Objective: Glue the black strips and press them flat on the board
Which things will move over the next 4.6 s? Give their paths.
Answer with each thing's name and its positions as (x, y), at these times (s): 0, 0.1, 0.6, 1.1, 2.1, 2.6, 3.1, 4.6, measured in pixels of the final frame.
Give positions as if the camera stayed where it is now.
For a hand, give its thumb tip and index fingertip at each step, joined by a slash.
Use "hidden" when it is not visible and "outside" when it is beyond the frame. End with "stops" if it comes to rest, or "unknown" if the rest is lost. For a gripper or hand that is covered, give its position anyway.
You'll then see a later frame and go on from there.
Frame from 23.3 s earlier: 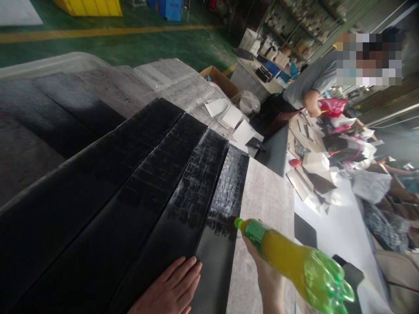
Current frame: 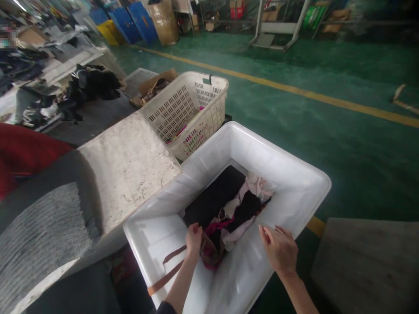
left hand: (201, 226)/(199, 224) (203, 223)/(202, 220) (228, 202)/(219, 184) (228, 185)/(222, 173) (228, 185)/(222, 173) (227, 185)/(220, 173) (223, 181)/(219, 175) (226, 188)/(224, 180)

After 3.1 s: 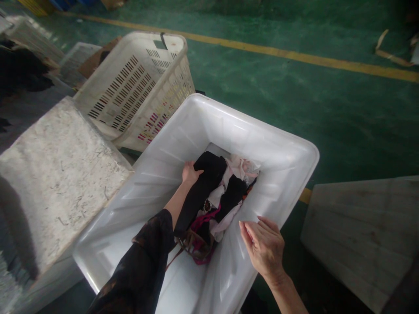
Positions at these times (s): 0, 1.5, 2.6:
stack of black strips: (200, 189) (191, 196) hidden
left hand: (201, 170)/(196, 164) (197, 181)/(196, 170) unknown

